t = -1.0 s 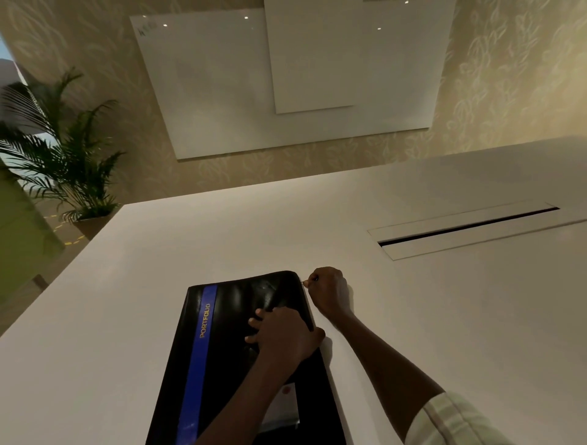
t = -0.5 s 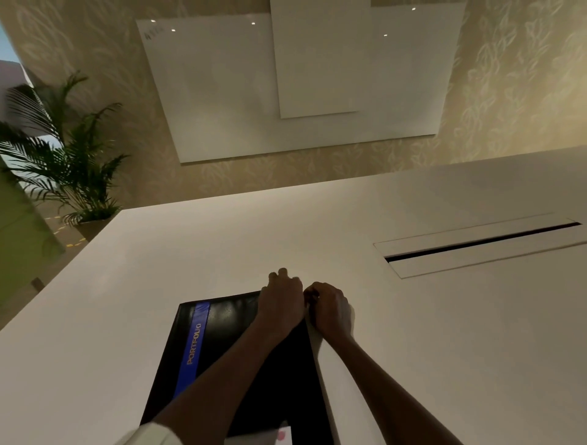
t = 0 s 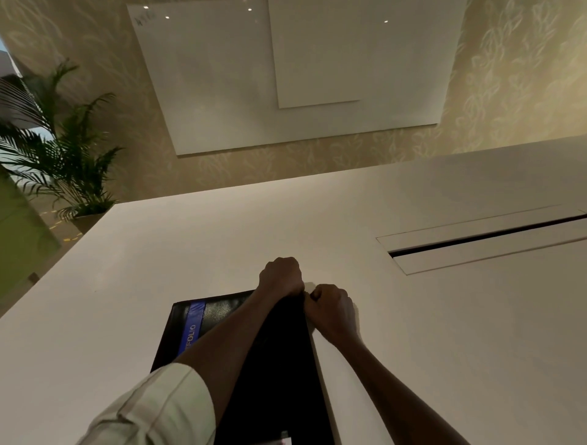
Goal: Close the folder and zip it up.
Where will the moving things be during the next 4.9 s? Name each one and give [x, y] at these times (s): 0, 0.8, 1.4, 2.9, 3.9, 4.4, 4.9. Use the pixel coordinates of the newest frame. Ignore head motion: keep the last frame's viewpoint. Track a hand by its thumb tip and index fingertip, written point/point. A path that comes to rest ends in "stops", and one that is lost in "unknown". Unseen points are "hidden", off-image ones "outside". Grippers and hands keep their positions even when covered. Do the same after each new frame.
black portfolio folder with blue stripe: [243, 378] [244, 376] [244, 376] [248, 373] [242, 374] [242, 375] [239, 399]
left hand: [299, 288]/[295, 285] [276, 279]/[271, 277] [275, 276]/[274, 273] [215, 283]/[217, 280] [187, 285]/[188, 285] [174, 291]/[178, 295] [173, 335]/[162, 351]
right hand: [311, 298]/[319, 310] [291, 305]/[310, 315] [284, 308]/[313, 318] [281, 306]/[309, 316] [282, 306]/[308, 317] [280, 307]/[307, 317] [289, 332]/[310, 314]

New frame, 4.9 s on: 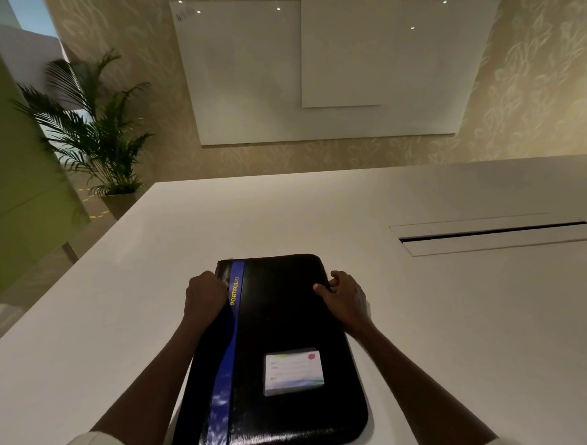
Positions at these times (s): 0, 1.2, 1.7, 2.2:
black portfolio folder with blue stripe: [273, 332] [270, 342] [229, 340] [132, 365]
left hand: [222, 281]/[214, 292] [208, 364]/[205, 366] [161, 364]/[160, 354] [47, 395]/[41, 377]
right hand: [316, 284]/[332, 275] [337, 349]/[345, 356] [301, 347]/[309, 350] [195, 383]/[202, 384]

